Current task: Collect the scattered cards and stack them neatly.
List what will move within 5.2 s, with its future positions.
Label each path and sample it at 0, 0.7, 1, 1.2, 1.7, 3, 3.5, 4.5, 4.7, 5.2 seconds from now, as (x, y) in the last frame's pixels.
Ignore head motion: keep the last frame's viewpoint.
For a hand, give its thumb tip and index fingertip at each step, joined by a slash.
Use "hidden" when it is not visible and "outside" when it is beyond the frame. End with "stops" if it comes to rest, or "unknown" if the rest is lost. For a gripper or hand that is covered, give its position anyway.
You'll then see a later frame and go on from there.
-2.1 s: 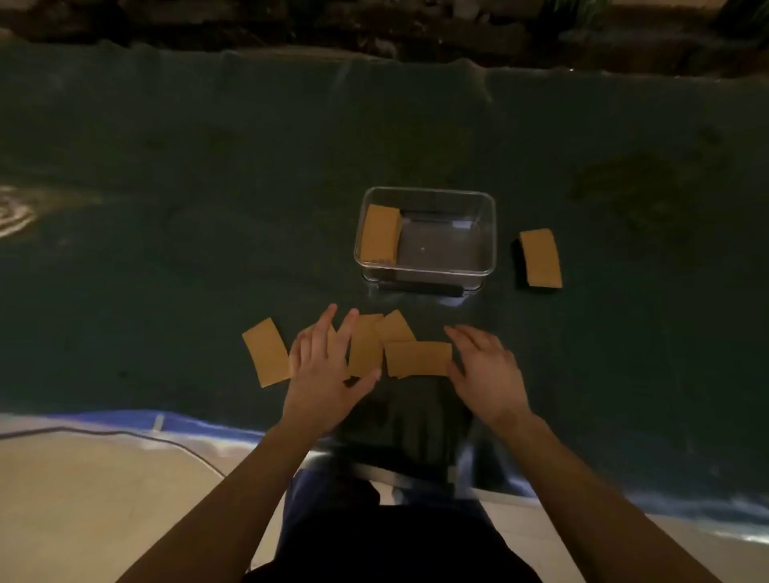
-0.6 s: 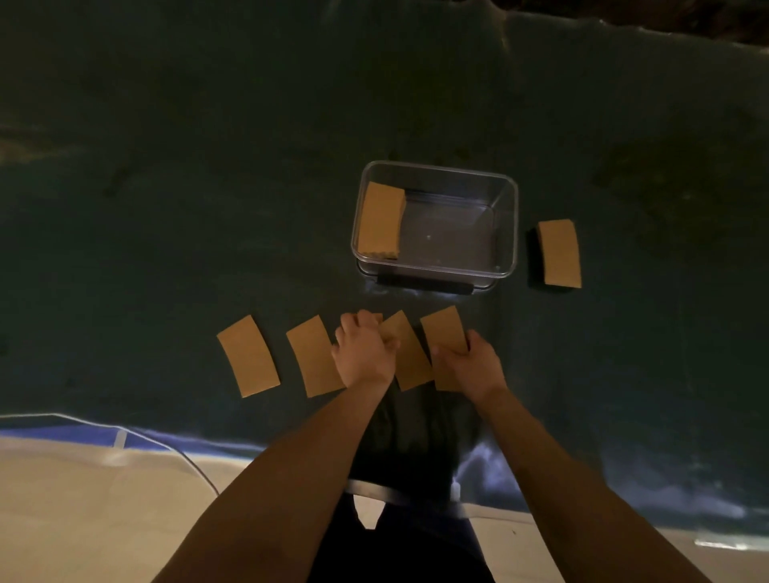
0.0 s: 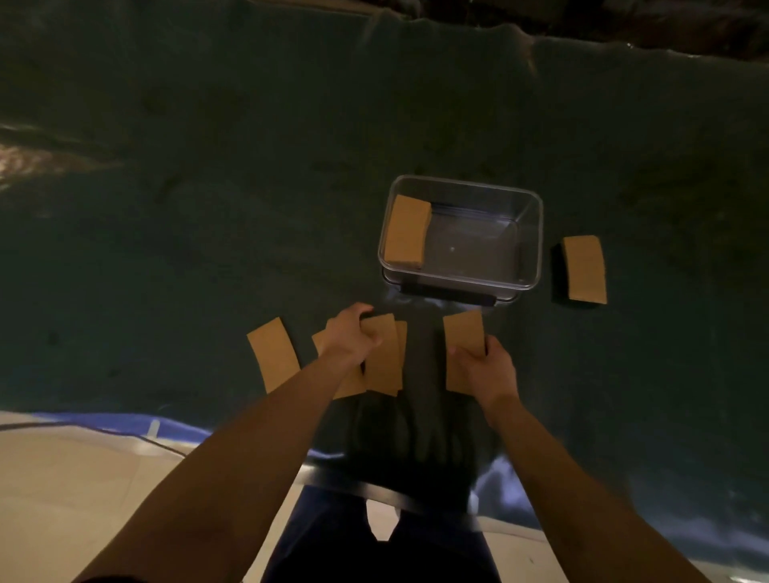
brown cardboard card: (464, 351) (449, 350) (429, 344) (413, 358) (402, 368) (412, 357) (413, 367) (375, 355) (373, 354) (359, 354)
brown cardboard card: (274, 353) (274, 353) (274, 353) (274, 353) (274, 353) (274, 353) (272, 355) (288, 357) (284, 359) (317, 352)
brown cardboard card: (340, 367) (340, 367) (340, 367) (340, 367) (340, 367) (340, 367) (321, 363) hidden hidden hidden
brown cardboard card: (381, 353) (388, 368) (350, 365) (377, 362) hidden hidden hidden hidden hidden hidden
left hand: (379, 338)/(369, 309) (386, 358)/(372, 337) (352, 357)/(335, 334) (371, 354)/(361, 341) (395, 361)/(389, 327) (332, 348)/(309, 324) (336, 352)/(312, 333) (263, 344)/(255, 333) (267, 340)/(249, 337) (303, 340)/(298, 321)
right hand: (454, 346)/(469, 347) (438, 346)/(452, 348) (417, 341)/(431, 336) (402, 357)/(401, 346) (379, 343)/(369, 367) (398, 345)/(389, 336) (398, 352)/(389, 346) (362, 343)/(354, 337) (360, 339)/(352, 334) (338, 321)/(341, 338)

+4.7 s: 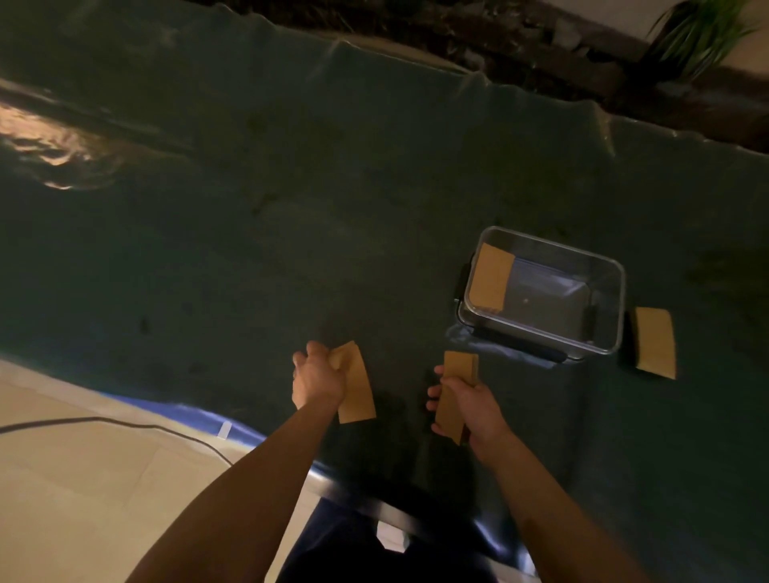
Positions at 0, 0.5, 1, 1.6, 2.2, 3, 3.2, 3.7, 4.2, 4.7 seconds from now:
brown cardboard card: (457, 396) (453, 394) (441, 393) (443, 383) (435, 407) (432, 414) (439, 402) (490, 401) (645, 395) (683, 369)
brown cardboard card: (351, 382) (406, 384) hidden hidden hidden hidden hidden hidden hidden hidden
left hand: (343, 362)/(324, 355) (398, 372)/(395, 352) (431, 370)/(436, 348) (471, 356)/(476, 341) (446, 435)/(467, 385) (448, 438)/(469, 394) (455, 430)/(473, 383) (524, 395)/(526, 363) (696, 385)/(673, 354) (711, 346)/(683, 330)
right hand: (442, 378)/(433, 371) (438, 360)/(424, 373) (418, 386)/(415, 384) (416, 385)/(425, 354) (414, 421)/(438, 387) (419, 423)/(435, 397) (410, 427)/(436, 391) (465, 413)/(467, 400) (625, 399)/(602, 381) (692, 364)/(692, 362)

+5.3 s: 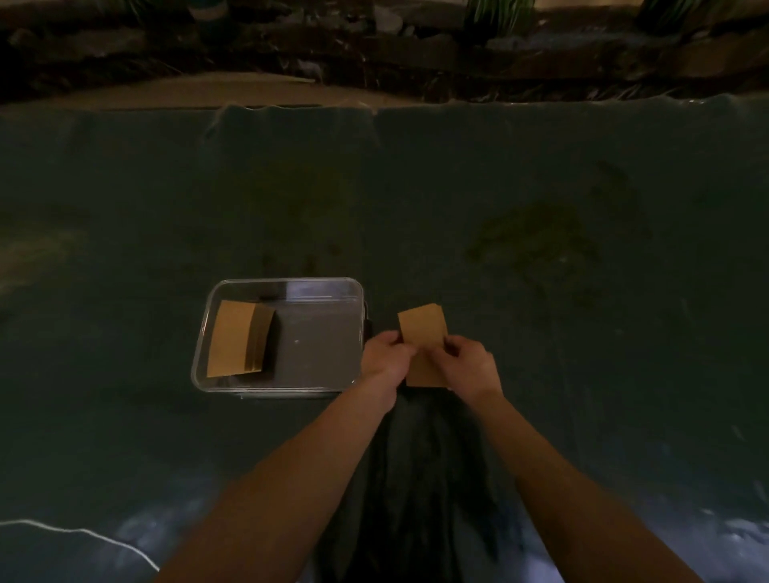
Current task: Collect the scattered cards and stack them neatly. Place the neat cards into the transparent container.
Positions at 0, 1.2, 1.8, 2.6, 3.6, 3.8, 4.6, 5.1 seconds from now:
brown cardboard card: (424, 355) (430, 359) (355, 418) (164, 506) (181, 506) (174, 510) (182, 511) (195, 513)
left hand: (413, 344)/(407, 333) (416, 358)/(426, 357) (333, 445)/(353, 435) (154, 494)/(162, 487) (113, 487)/(138, 457) (117, 493)/(147, 462) (164, 548)/(163, 471) (171, 530)/(182, 496)
right hand: (431, 340)/(435, 345) (422, 355)/(437, 349) (332, 440)/(364, 412) (164, 528)/(181, 484) (176, 529)/(190, 488) (176, 532)/(192, 490) (184, 531)/(199, 493) (195, 540)/(225, 491)

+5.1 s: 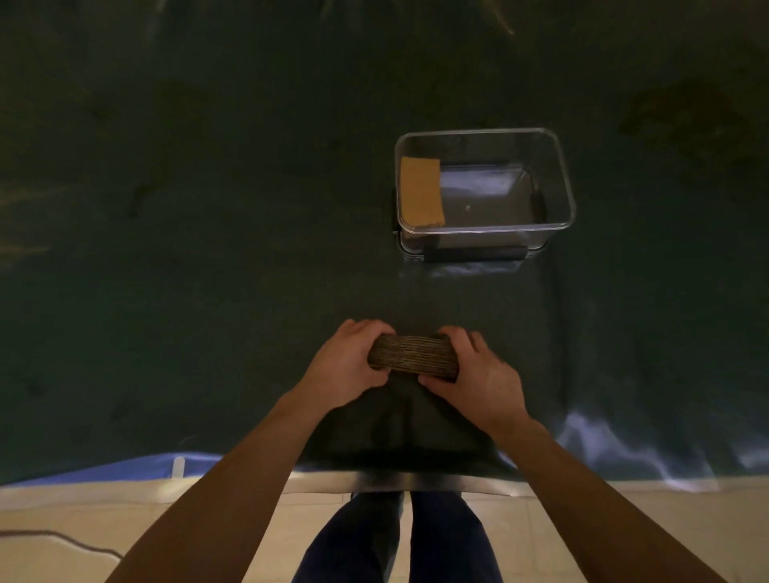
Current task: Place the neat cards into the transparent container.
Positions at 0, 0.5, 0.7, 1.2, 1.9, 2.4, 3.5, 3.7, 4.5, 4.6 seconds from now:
brown cardboard card: (413, 355) (409, 348) (406, 347) (403, 354) (407, 343) (393, 332) (394, 351) (391, 345) (380, 347) (375, 338)
left hand: (389, 372)/(397, 339) (392, 370)/(390, 335) (387, 372)/(385, 331) (379, 373)/(375, 338) (387, 365)/(377, 326) (398, 352)/(392, 306) (402, 377)/(395, 329) (404, 371)/(396, 324) (393, 371)/(389, 326) (394, 367)/(391, 327)
right hand: (420, 377)/(441, 333) (419, 365)/(445, 338) (419, 367)/(441, 332) (417, 371)/(435, 335) (412, 369)/(436, 344) (384, 375)/(401, 315) (386, 373)/(398, 331) (381, 371)/(396, 328) (378, 368)/(389, 329) (380, 365)/(389, 321)

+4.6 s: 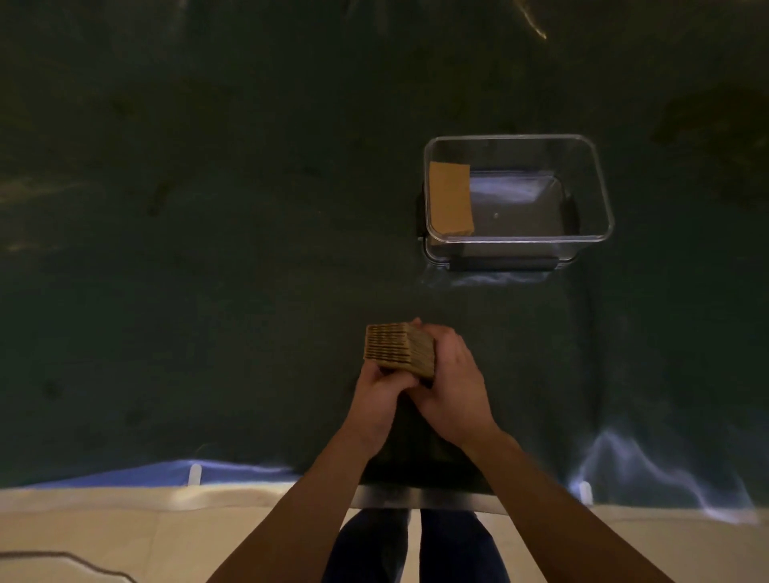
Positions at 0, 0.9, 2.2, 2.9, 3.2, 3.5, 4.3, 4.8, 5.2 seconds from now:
brown cardboard card: (400, 350) (409, 359) (397, 359) (405, 356) (406, 356) (407, 360) (423, 306) (503, 252) (613, 194)
left hand: (420, 381)/(416, 338) (378, 334)/(387, 341) (376, 380)/(370, 344) (382, 377)/(374, 341) (385, 377)/(373, 342) (386, 379)/(373, 344) (408, 310)/(394, 286) (498, 245)/(469, 230) (601, 175)/(564, 167)
right hand: (404, 378)/(416, 333) (411, 379)/(421, 338) (412, 383)/(419, 335) (426, 380)/(433, 341) (422, 381)/(430, 335) (421, 379)/(431, 343) (425, 357)/(435, 321) (487, 293)/(487, 287) (675, 145)/(625, 173)

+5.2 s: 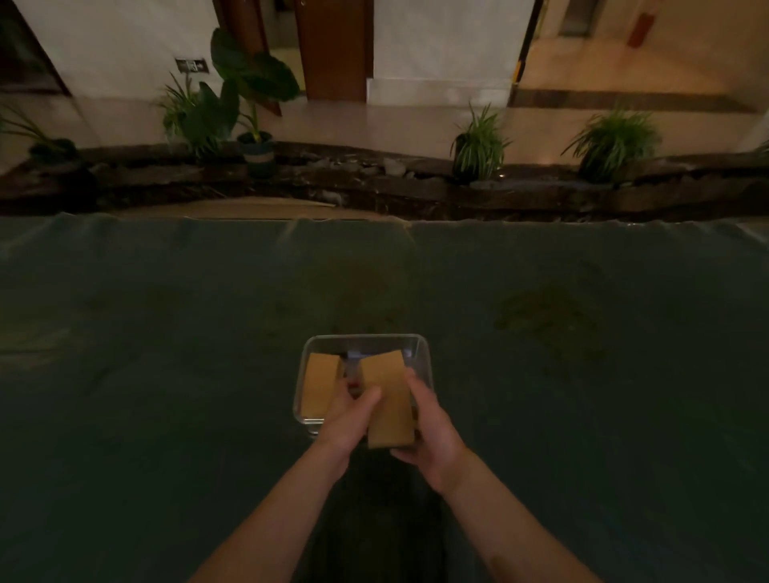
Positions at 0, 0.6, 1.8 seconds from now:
brown cardboard card: (388, 399) (388, 360) (411, 390)
left hand: (379, 386)/(366, 375) (385, 345)/(366, 346) (403, 379)/(403, 386)
right hand: (403, 374)/(400, 382) (450, 343)/(446, 344) (430, 355)/(419, 370)

